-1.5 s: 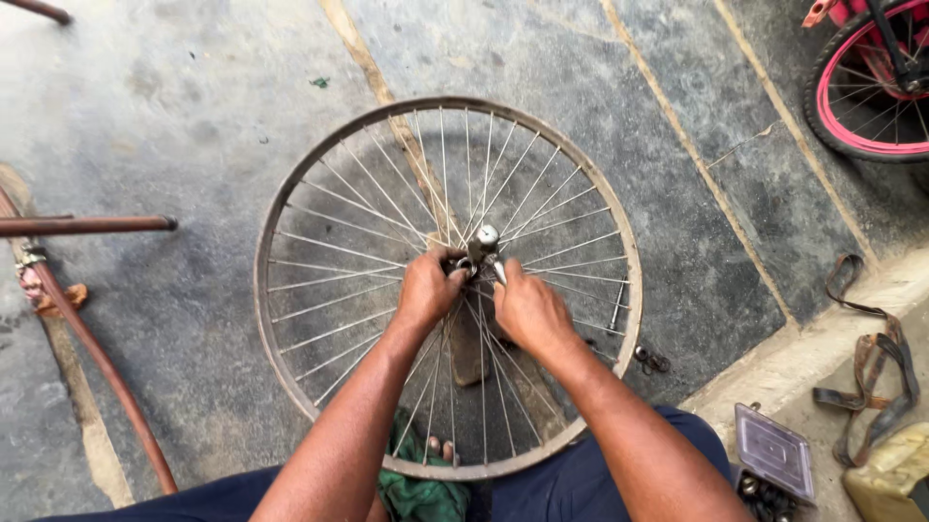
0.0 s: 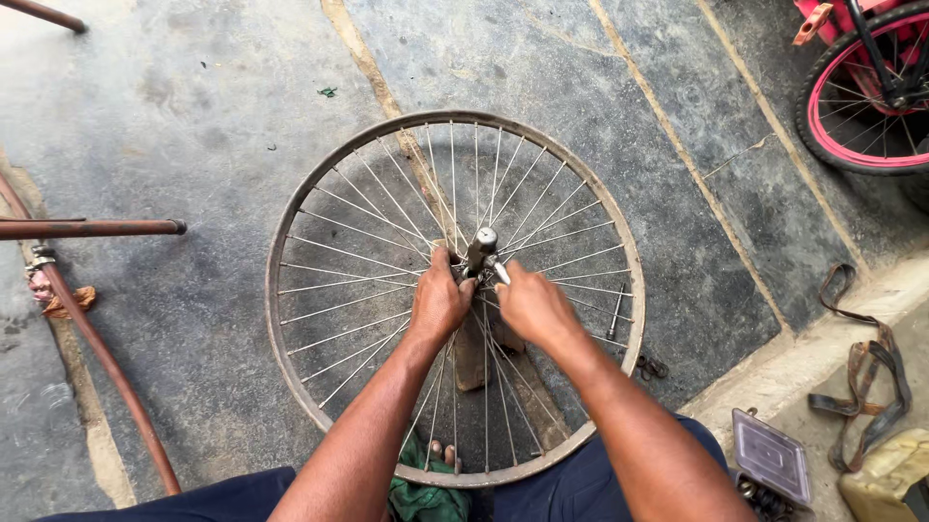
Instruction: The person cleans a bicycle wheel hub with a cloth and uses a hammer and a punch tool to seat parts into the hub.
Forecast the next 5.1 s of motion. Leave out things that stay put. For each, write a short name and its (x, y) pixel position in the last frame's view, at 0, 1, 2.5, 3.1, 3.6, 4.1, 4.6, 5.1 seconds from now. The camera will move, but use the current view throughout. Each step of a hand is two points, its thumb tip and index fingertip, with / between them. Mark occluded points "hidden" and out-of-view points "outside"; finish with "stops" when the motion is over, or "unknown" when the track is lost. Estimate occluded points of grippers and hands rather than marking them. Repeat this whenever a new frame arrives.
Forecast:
steel hammer: (496, 265) (546, 326) (539, 331) (519, 306) (506, 304) (497, 310) (500, 287) (499, 285)
left hand: (471, 280)/(450, 260) (470, 278)/(472, 265) (471, 275)/(471, 268) (469, 277)/(473, 270) (467, 276)/(472, 269) (466, 276)/(477, 271) (471, 284)/(463, 265) (478, 291)/(468, 270)
right hand: (499, 284)/(512, 279) (536, 337)/(549, 340) (532, 342)/(542, 343) (515, 322)/(522, 318) (506, 322)/(517, 311) (498, 327)/(513, 308) (499, 303)/(514, 296) (503, 301)/(514, 293)

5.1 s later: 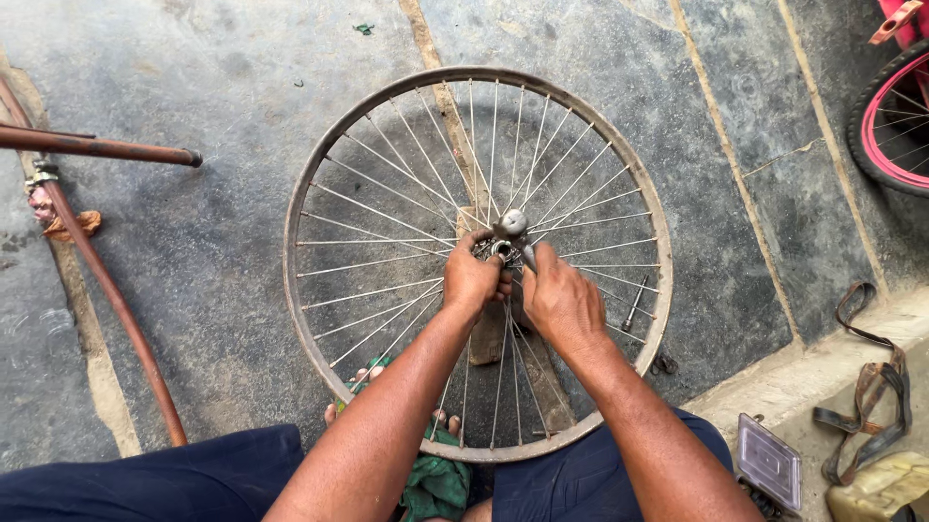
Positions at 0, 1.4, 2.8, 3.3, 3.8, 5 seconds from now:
steel hammer: (525, 252) (522, 258) (545, 266) (536, 257) (546, 245) (530, 251)
left hand: (500, 256)/(491, 233) (493, 262)/(487, 235) (486, 257)/(469, 235) (484, 259)/(473, 244) (479, 257)/(468, 246) (474, 258)/(464, 247)
right hand: (528, 270)/(541, 263) (525, 279)/(538, 268) (536, 280)/(546, 285) (536, 277)/(548, 282) (548, 265)/(552, 274) (537, 276)/(548, 274)

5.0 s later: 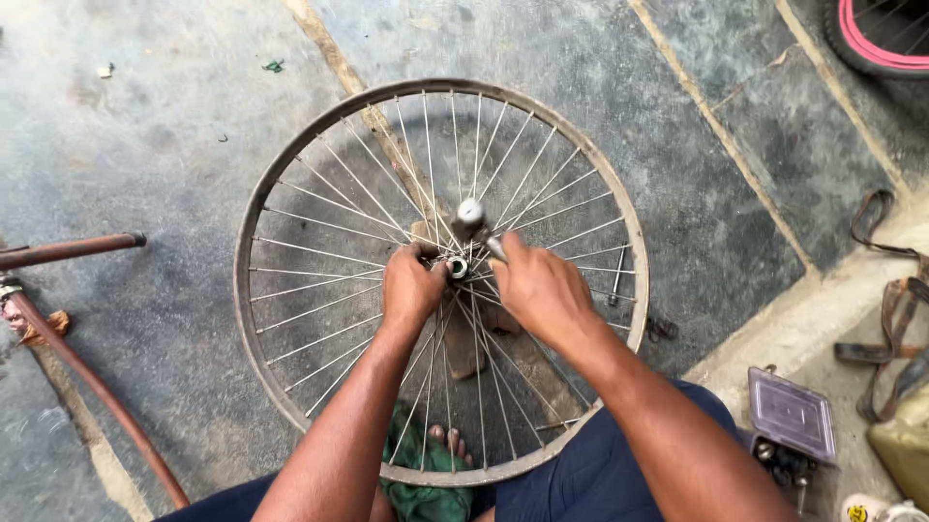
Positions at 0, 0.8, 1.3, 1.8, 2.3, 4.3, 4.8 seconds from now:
spoked metal bicycle wheel without tire: (444, 278) (442, 269) (444, 265) (457, 256) (452, 255) (444, 279) (444, 279)
steel hammer: (492, 244) (492, 246) (530, 268) (522, 261) (508, 258) outside outside
left hand: (445, 259)/(434, 250) (443, 257)/(432, 246) (457, 272)/(428, 238) (459, 255)/(418, 233) (448, 247)/(410, 244) unknown
right hand: (504, 267)/(516, 262) (497, 260)/(511, 256) (527, 281)/(539, 290) (529, 278)/(542, 285) (530, 278)/(542, 276) outside outside

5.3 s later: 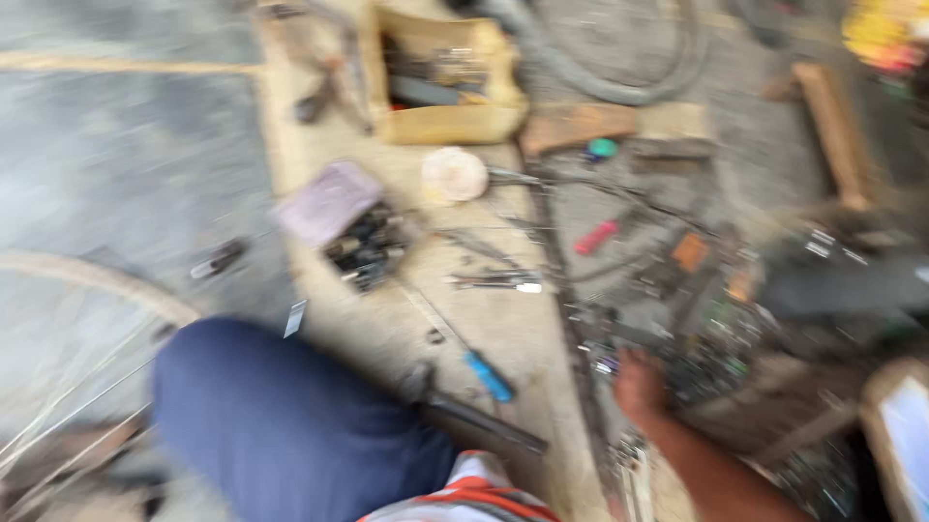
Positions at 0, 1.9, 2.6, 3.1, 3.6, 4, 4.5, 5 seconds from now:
steel hammer: (462, 410) hidden (50, 342) outside (12, 362) outside outside (14, 354)
purple-handled screwdriver punch: hidden (23, 501) (106, 449) (113, 446) (99, 467) (98, 464) (101, 459) (112, 448)
left hand: (35, 474)/(26, 481) outside outside outside outside outside outside outside

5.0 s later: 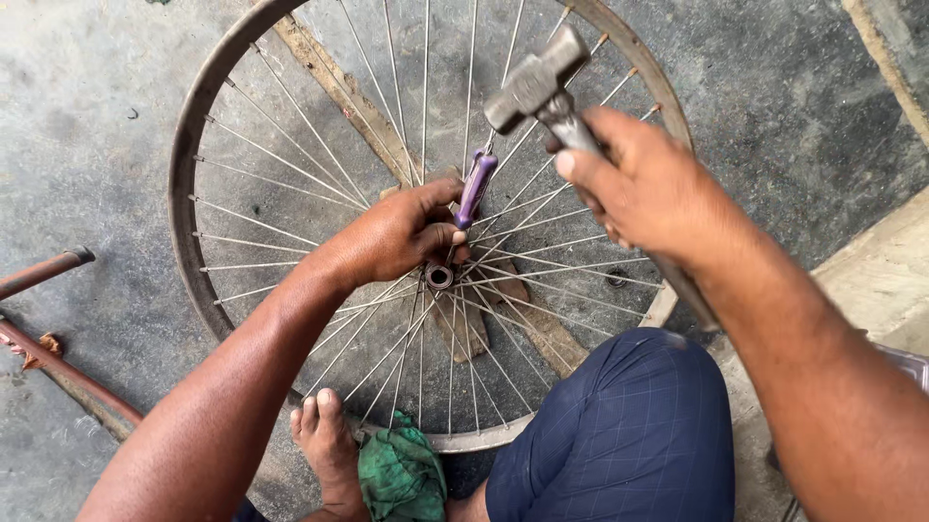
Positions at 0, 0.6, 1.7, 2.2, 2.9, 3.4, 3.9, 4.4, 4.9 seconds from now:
steel hammer: (578, 141) (602, 161) (603, 179) (607, 194) (606, 193) (591, 222) (514, 280) (493, 281) (497, 296)
purple-handled screwdriver punch: (470, 203) (479, 202) (486, 209) (488, 202) (494, 209) (491, 203) (412, 205) (413, 213) (420, 217)
left hand: (460, 231)/(475, 206) (465, 230)/(477, 214) (470, 235)/(487, 214) (474, 226)/(488, 198) (475, 232)/(493, 211) (474, 226)/(484, 213) (427, 246)/(413, 211) (436, 252)/(410, 213) (439, 255)/(415, 225)
right hand: (561, 162)/(563, 162) (584, 185)/(582, 177) (583, 194)/(583, 184) (585, 207)/(590, 198) (594, 202)/(603, 184) (578, 234)/(588, 224) (507, 298)/(516, 273) (486, 305)/(499, 268) (482, 315)/(498, 278)

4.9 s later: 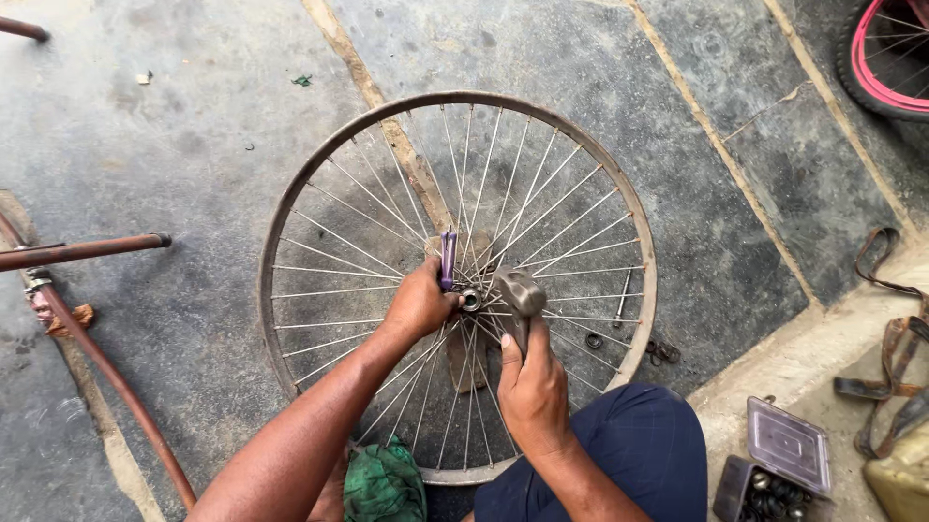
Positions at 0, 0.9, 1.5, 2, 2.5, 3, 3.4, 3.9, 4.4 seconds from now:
steel hammer: (521, 328) (543, 340) (541, 344) (540, 343) (582, 267) (580, 204) (582, 206) (592, 176) (589, 124)
purple-handled screwdriver punch: (447, 265) (450, 233) (477, 241) (484, 245) (493, 257) (498, 252) (501, 250) (481, 242) (483, 244)
left hand: (459, 299)/(440, 272) (461, 266)/(453, 248) (475, 269)/(478, 249) (479, 269)/(489, 253) (484, 279)/(495, 263) (488, 277)/(499, 256) (488, 275)/(500, 254) (478, 266)/(486, 249) (479, 270)/(489, 249)
right hand: (507, 342)/(523, 313) (530, 343)/(527, 332) (528, 345)/(524, 333) (526, 345)/(522, 335) (570, 278)/(568, 276) (576, 217)/(582, 213) (584, 213)/(586, 198) (582, 194)/(584, 196) (582, 152)/(579, 144)

